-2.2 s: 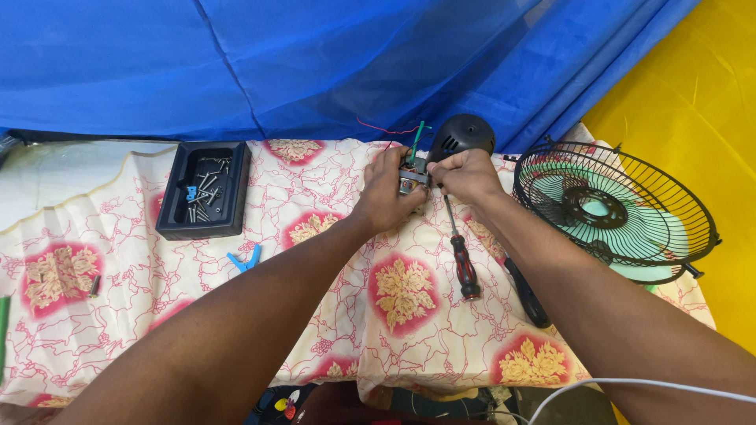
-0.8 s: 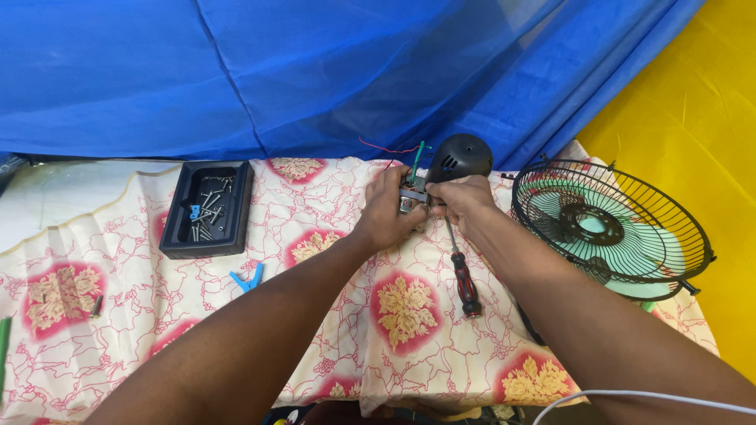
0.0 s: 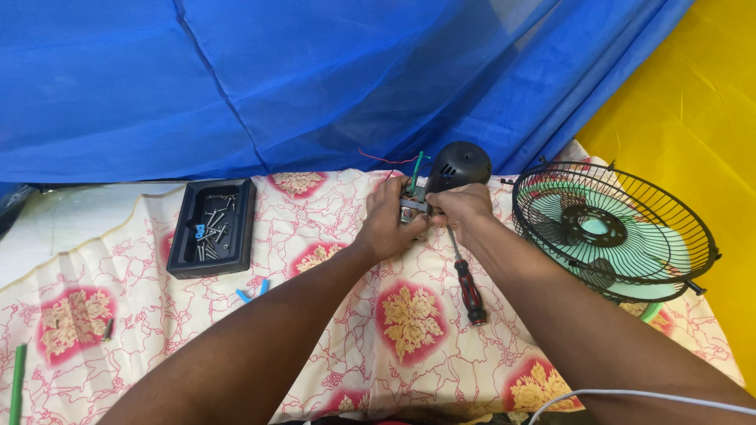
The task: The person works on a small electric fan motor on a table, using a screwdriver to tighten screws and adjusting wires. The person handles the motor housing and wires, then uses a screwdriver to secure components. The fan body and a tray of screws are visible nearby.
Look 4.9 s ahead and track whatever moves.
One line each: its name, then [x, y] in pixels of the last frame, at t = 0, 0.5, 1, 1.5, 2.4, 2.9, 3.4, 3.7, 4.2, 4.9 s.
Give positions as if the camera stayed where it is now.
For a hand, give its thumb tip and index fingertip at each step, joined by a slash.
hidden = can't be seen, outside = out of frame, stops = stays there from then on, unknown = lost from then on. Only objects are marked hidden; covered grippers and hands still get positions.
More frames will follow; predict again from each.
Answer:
red and black handled screwdriver: [463, 272] [463, 272] [463, 272] [463, 272] [463, 272] [461, 265] [466, 270] [461, 265] [451, 273] [441, 270]
left hand: [422, 221]/[404, 178] [422, 220]/[404, 178] [419, 221]/[404, 178] [419, 222]/[403, 177] [418, 222]/[401, 178] [423, 240]/[414, 181] [424, 227]/[419, 186] stops
right hand: [430, 195]/[433, 199] [428, 198]/[431, 202] [428, 197]/[435, 203] [433, 196]/[435, 200] [435, 174]/[431, 200] [448, 258]/[475, 253] [456, 276]/[478, 272] [454, 274]/[468, 275] [442, 283]/[458, 281] [433, 282]/[439, 289]

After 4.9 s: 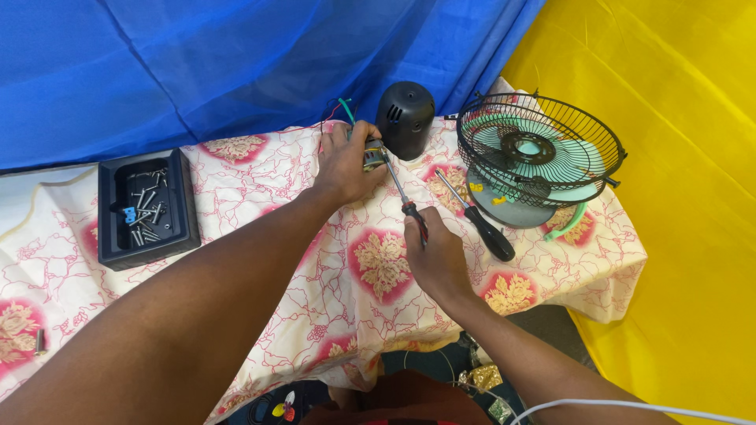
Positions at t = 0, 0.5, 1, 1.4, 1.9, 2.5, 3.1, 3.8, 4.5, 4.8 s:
red and black handled screwdriver: [411, 211] [418, 208] [419, 202] [422, 199] [413, 203] [418, 201] stops
right hand: [408, 222]/[414, 228] [413, 217]/[424, 212] [424, 210]/[434, 232] [419, 205]/[430, 208] [405, 208]/[415, 215] [416, 206]/[428, 234] [420, 204]/[425, 223] [411, 213]/[428, 214] [416, 213]/[432, 211] [421, 215]/[438, 202]

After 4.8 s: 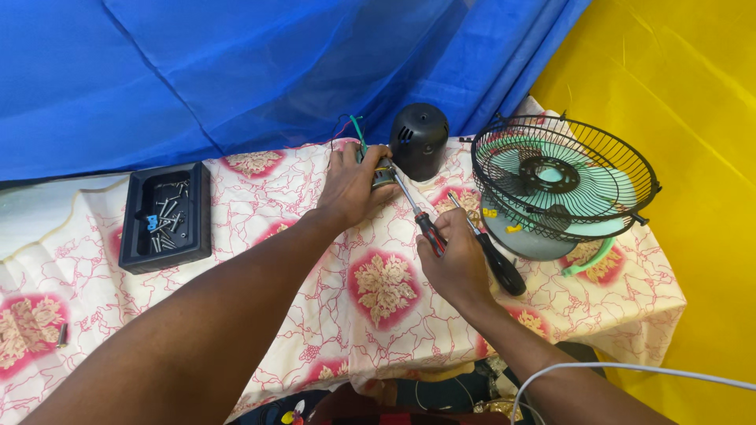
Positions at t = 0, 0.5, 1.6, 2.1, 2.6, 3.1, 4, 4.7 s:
right hand: [422, 239]/[441, 227] [425, 235]/[443, 225] [430, 228]/[438, 236] [417, 221]/[425, 224] [415, 231]/[430, 229] [418, 234]/[433, 226] [420, 231]/[432, 226] [418, 223]/[412, 234]

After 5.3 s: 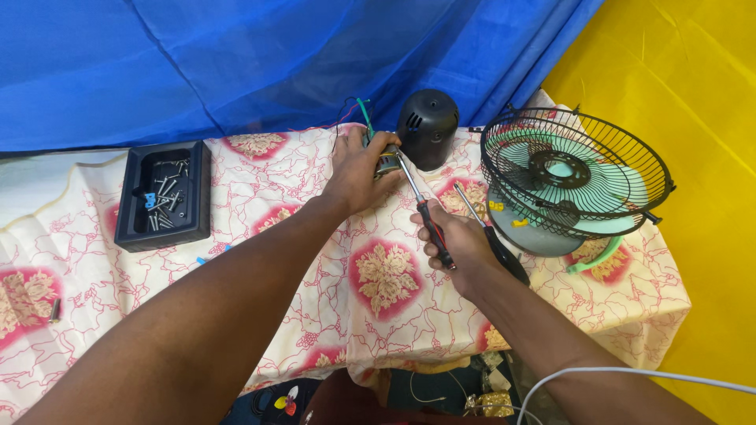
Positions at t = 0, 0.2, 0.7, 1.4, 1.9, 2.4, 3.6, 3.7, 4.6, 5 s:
red and black handled screwdriver: [425, 213] [427, 212] [425, 212] [424, 211] [424, 206] [425, 204] [423, 206] [422, 205] [419, 206] [450, 218]
left hand: [401, 179]/[397, 141] [400, 178]/[397, 140] [402, 179]/[394, 139] [401, 177]/[391, 138] [400, 175]/[390, 137] [400, 176]/[392, 137] [400, 176]/[391, 136] [400, 178]/[390, 136] [397, 171]/[388, 136] [404, 180]/[376, 114]
right hand: [433, 205]/[417, 222] [420, 210]/[426, 221] [421, 206]/[424, 221] [427, 208]/[419, 222] [427, 208]/[426, 218] [418, 211]/[424, 211] [424, 198]/[414, 182] [423, 205]/[418, 184] [424, 188]/[405, 173] [442, 209]/[439, 208]

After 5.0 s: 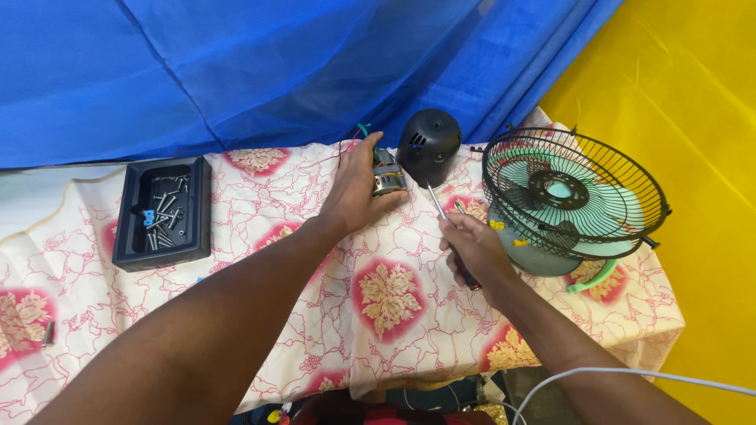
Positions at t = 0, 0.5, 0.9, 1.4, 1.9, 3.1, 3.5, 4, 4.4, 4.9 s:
small metal fan motor with wires: [385, 175] [391, 189] [382, 203] [356, 211] [344, 205] [335, 209] [341, 216] stops
red and black handled screwdriver: [451, 236] [446, 245] [434, 255] stops
long thin metal screw: hidden hidden hidden hidden hidden hidden hidden [375, 183] [399, 182] [379, 195]
left hand: [405, 198]/[376, 133] [404, 200]/[379, 153] [374, 214]/[346, 165] [341, 221]/[333, 166] [175, 183]/[162, 187] [189, 243]/[190, 231] [203, 164]/[182, 171] [384, 174]/[382, 184] [401, 174]/[403, 181] [380, 185]/[379, 192]
right hand: [443, 227]/[439, 225] [438, 249]/[448, 217] [420, 236]/[429, 200] [361, 225]/[380, 194] [355, 202]/[386, 198] [348, 207]/[379, 200] [371, 195]/[393, 183] [389, 187]/[387, 180] [410, 184]/[410, 179] [391, 194]/[382, 182]

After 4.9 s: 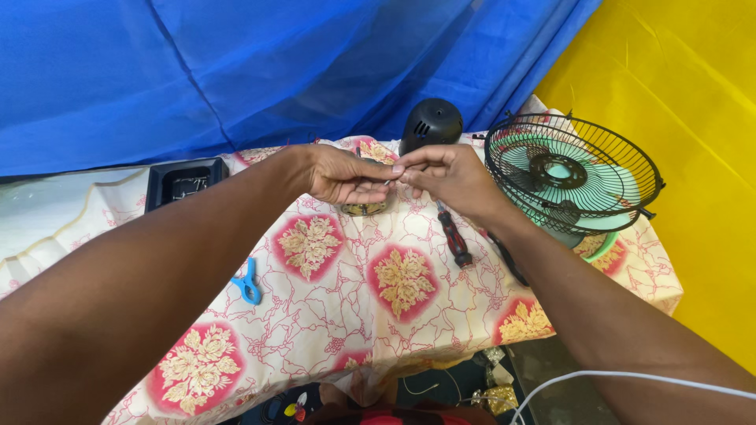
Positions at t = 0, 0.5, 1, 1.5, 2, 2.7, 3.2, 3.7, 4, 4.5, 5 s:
small metal fan motor with wires: [363, 199] [363, 199] [363, 199] [363, 199] [363, 199] [363, 199] [363, 199] [363, 199] [363, 199] [363, 199] [369, 181]
long thin metal screw: [393, 179] [397, 205] [386, 183] [386, 186] [387, 186] [387, 183] [392, 180] [391, 171] [390, 164] [401, 150] [402, 174]
left hand: [394, 170]/[393, 178] [377, 217]/[371, 228] [381, 168]/[378, 165] [384, 168]/[382, 164] [385, 170]/[382, 167] [388, 170]/[385, 167] [388, 169]/[382, 168] [387, 173]/[384, 172] [388, 159]/[390, 159] [402, 146]/[401, 160] [397, 184]/[356, 158]
right hand: [406, 177]/[396, 167] [416, 206]/[411, 202] [390, 201]/[394, 201] [388, 202]/[392, 203] [385, 198]/[386, 198] [390, 196]/[390, 190] [396, 189]/[396, 185] [393, 182]/[392, 159] [390, 183]/[391, 165] [404, 156]/[404, 150] [407, 172]/[407, 170]

